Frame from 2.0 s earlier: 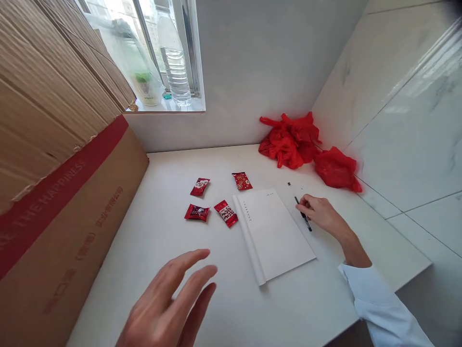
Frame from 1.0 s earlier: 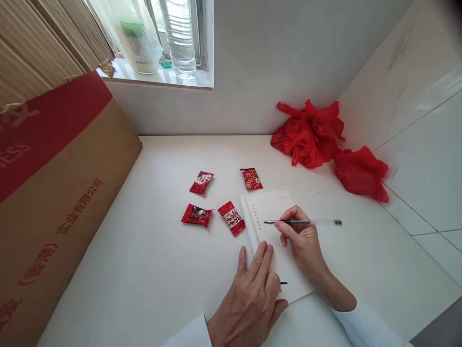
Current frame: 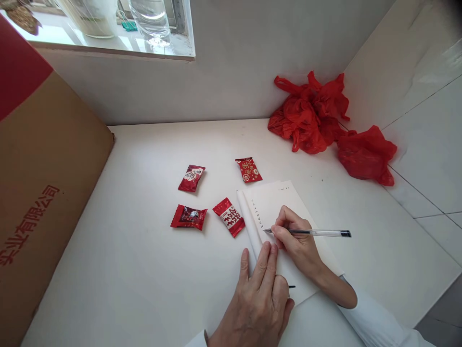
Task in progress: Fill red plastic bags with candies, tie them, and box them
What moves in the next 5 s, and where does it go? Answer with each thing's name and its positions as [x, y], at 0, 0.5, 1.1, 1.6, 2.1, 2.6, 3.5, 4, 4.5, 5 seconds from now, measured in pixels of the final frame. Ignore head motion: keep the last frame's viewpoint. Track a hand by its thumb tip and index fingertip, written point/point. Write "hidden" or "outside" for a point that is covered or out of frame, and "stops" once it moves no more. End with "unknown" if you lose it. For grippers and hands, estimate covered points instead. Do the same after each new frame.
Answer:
black and clear pen: [308, 232] [309, 231] [322, 225] [356, 287] [313, 288] hidden [377, 253] [390, 275] stops
red plastic bag of candies: hidden hidden [341, 189] [341, 189] [341, 189] [341, 189] [341, 189] [332, 189] [327, 187] [242, 264]
red and black candy packet: [189, 218] [189, 218] [189, 218] [189, 218] [189, 218] [189, 218] [185, 227] [184, 227] [212, 209] [212, 202]
left hand: [284, 293]/[279, 296] [284, 292]/[279, 294] [276, 290]/[280, 293] [258, 269]/[267, 277] [254, 276]/[264, 279] unknown
right hand: [274, 225]/[282, 235] [275, 226]/[283, 234] [283, 221]/[293, 228] [294, 245]/[293, 277] [267, 249]/[233, 263] [260, 273]/[224, 289] [294, 196]/[288, 191] [338, 176]/[333, 170] [366, 151]/[346, 150] [258, 226]/[248, 226]

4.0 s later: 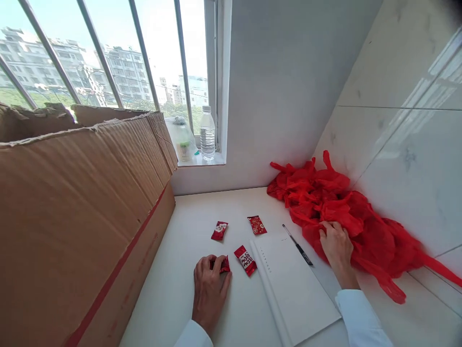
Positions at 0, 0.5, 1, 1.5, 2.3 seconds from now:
red plastic bag of candies: [323, 237] [305, 232] [259, 257] [243, 289] [232, 289]
red and black candy packet: [221, 264] [238, 252] [239, 245] [241, 237] [241, 237]
left hand: [225, 270]/[227, 259] [251, 260]/[244, 242] [212, 252]/[220, 245] [241, 296]/[241, 263] [211, 295]/[214, 283]
right hand: [324, 227]/[322, 223] [317, 211]/[314, 210] [264, 243]/[261, 246] [253, 283]/[251, 279] [259, 265]/[260, 264]

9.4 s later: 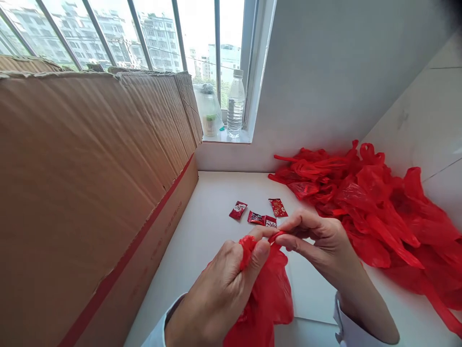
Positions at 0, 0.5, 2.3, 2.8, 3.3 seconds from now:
red plastic bag of candies: [263, 294] [256, 303] hidden outside outside
left hand: [271, 240]/[276, 232] [267, 291]/[273, 303] unknown
right hand: [277, 238]/[282, 240] [291, 309]/[282, 308] unknown

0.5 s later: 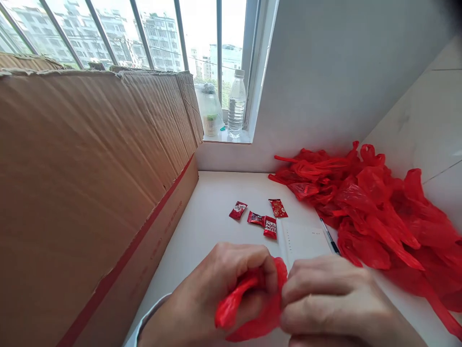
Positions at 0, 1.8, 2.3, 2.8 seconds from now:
red plastic bag of candies: [256, 304] hidden outside outside

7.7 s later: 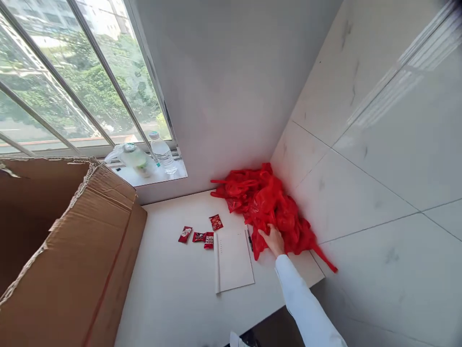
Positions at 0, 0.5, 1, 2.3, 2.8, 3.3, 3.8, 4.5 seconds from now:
red plastic bag of candies: [283, 222] [271, 212] [249, 222] [207, 327] [201, 315] [195, 317] [191, 321] [185, 342]
right hand: [263, 230]/[266, 226] [267, 212]/[270, 210] [256, 230]/[257, 227] [217, 308]/[220, 302] [215, 307]/[218, 294] [209, 299]/[211, 293] [200, 296]/[203, 293] [214, 306]/[215, 310]

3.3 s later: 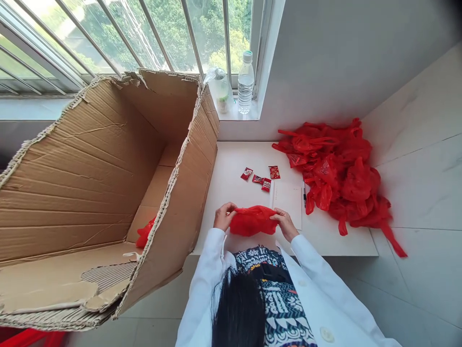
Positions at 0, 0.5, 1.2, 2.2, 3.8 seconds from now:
red plastic bag of candies: [253, 221] [254, 220] [262, 226] [257, 220] [262, 218]
left hand: [241, 209]/[240, 206] [246, 220]/[245, 217] [248, 222]/[233, 228] [244, 236]/[241, 229] [242, 227]/[250, 218]
right hand: [264, 215]/[263, 212] [261, 210]/[261, 209] [281, 217]/[277, 220] [274, 223]/[267, 219] [266, 221]/[264, 220]

